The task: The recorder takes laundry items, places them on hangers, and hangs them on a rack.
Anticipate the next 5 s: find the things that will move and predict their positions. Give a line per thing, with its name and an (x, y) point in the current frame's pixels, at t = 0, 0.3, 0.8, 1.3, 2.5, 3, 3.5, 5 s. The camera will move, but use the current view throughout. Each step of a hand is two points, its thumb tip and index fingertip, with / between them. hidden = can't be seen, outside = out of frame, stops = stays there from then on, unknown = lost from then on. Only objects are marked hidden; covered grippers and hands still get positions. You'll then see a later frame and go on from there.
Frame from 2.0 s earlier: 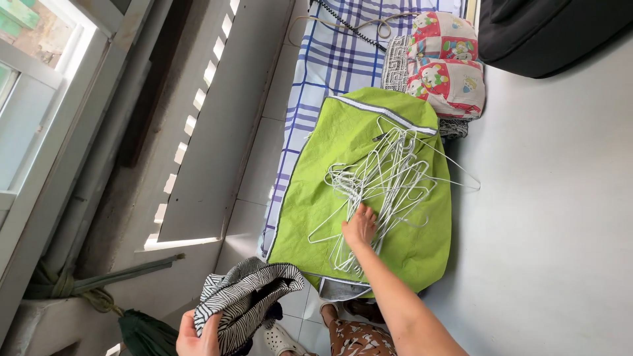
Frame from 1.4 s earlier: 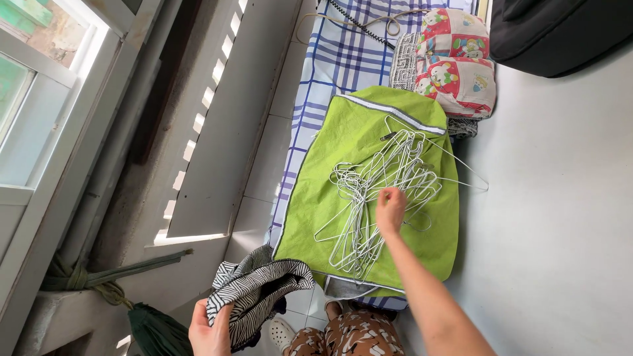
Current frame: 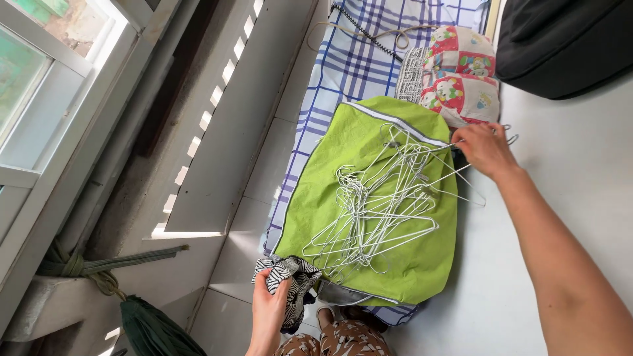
striped shorts with navy pockets: (290, 287) (295, 290) (302, 286) (309, 283) (322, 282) (319, 275) (318, 268) (257, 303)
white wire hanger: (463, 160) (481, 158) (495, 169) (509, 178) (449, 261) (393, 269) (393, 261) (245, 226)
tangled pile of white wire hangers: (381, 203) (380, 203) (383, 206) (392, 210) (397, 207) (392, 200) (387, 202) (380, 211)
left hand: (288, 278)/(280, 272) (294, 277)/(286, 272) (295, 264)/(289, 258) (307, 258)/(301, 250) (393, 276)/(367, 259) (390, 282)/(369, 265) (369, 278)/(357, 264) (233, 301)/(237, 291)
right hand: (458, 144)/(455, 140) (489, 142)/(489, 139) (507, 160)/(504, 160) (536, 171)/(544, 172) (451, 259)/(452, 265) (381, 240)/(378, 246) (413, 187)/(423, 187) (395, 230)/(394, 232)

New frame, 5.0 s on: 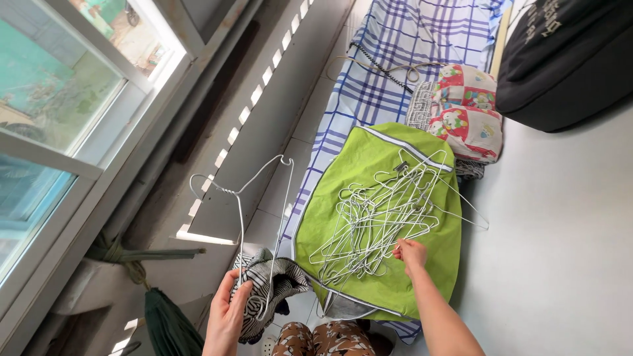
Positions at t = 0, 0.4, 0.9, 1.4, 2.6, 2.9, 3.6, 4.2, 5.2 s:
striped shorts with navy pockets: (269, 287) (271, 295) (250, 315) (169, 330) outside outside outside outside outside
white wire hanger: (262, 218) (248, 208) (232, 223) (234, 69) outside outside outside outside outside
tangled pile of white wire hangers: (384, 218) (384, 243) stops
left hand: (248, 282)/(252, 275) (248, 276)/(252, 270) (231, 287)/(232, 280) (147, 297)/(140, 260) outside outside outside outside outside
right hand: (398, 238)/(396, 240) (350, 193)/(352, 188) (219, 184)/(218, 154) (319, 133)/(306, 158) outside outside outside outside outside

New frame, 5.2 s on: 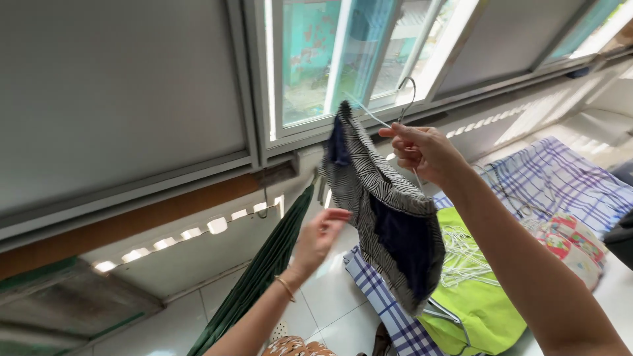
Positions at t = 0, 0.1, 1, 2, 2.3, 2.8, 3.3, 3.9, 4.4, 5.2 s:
striped shorts with navy pockets: (386, 208) (380, 217) (174, 315) outside outside outside hidden hidden hidden hidden
white wire hanger: (394, 133) (381, 131) (130, 208) hidden hidden hidden hidden hidden hidden hidden
left hand: (341, 222)/(345, 213) (366, 229)/(365, 213) (199, 248)/(203, 239) outside outside outside unknown
right hand: (395, 125)/(382, 135) (383, 128)/(370, 132) (163, 202)/(162, 193) outside outside outside outside outside unknown

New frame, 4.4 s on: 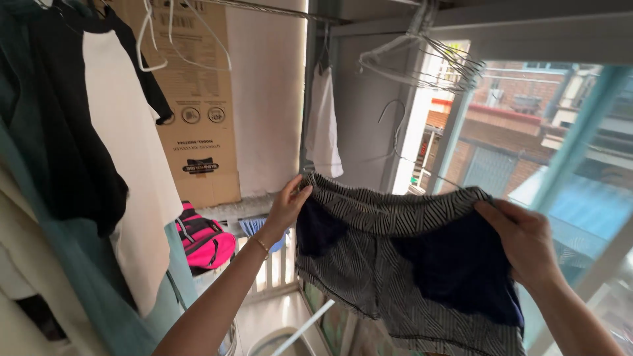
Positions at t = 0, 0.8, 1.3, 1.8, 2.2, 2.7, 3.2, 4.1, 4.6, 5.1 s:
striped shorts with navy pockets: (405, 259) (339, 130) (328, 104) (323, 100) (325, 108) (315, 99) (305, 86) (312, 91) (308, 83) (313, 82)
white wire hanger: hidden (307, 44) (309, 32) (308, 32) (315, 36) (295, 20) stops
left hand: (311, 190)/(306, 179) (319, 96)/(306, 85) (316, 87)/(304, 74) (308, 97)/(298, 83) (307, 106)/(298, 92) (309, 114)/(301, 100) (311, 130)/(304, 125) (307, 127)/(304, 129) (300, 116)/(300, 121) (292, 108)/(300, 115)
right hand: (484, 209)/(478, 205) (366, 76)/(367, 83) (347, 54)/(351, 67) (338, 50)/(343, 62) (344, 67)/(349, 71) (340, 122)/(345, 121) (336, 138)/(336, 136) (316, 144)/(313, 132) (309, 123)/(311, 107) (319, 117)/(320, 100)

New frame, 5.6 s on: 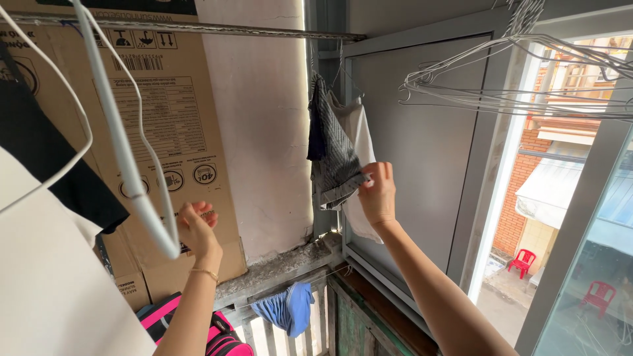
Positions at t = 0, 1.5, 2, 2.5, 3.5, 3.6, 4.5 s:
striped shorts with navy pockets: (333, 148) (368, 161) hidden hidden hidden hidden hidden
left hand: (187, 204)/(201, 205) outside outside outside unknown
right hand: (368, 182)/(366, 170) outside outside outside unknown

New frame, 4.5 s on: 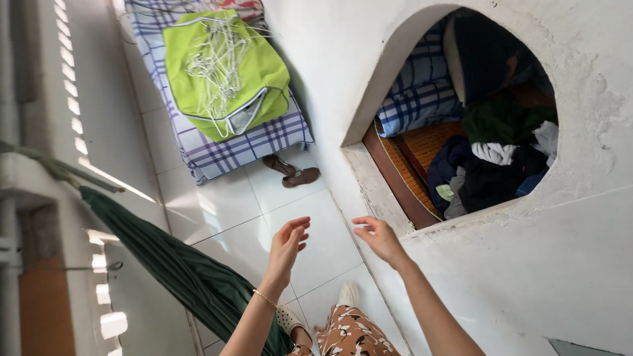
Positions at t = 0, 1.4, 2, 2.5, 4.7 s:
black garment: (487, 186) (469, 174) (449, 161) (390, 158) (224, 243)
small black, grey and pink garment: hidden (506, 154) (492, 153) hidden (326, 232)
left hand: (301, 228)/(309, 221) (341, 200)/(346, 201) (353, 211)/(357, 210) (369, 190)/(359, 181) (189, 281)/(197, 279)
right hand: (356, 230)/(354, 222) (445, 176)/(439, 173) (411, 172)/(402, 174) (384, 172)/(377, 174) (330, 236)/(333, 234)

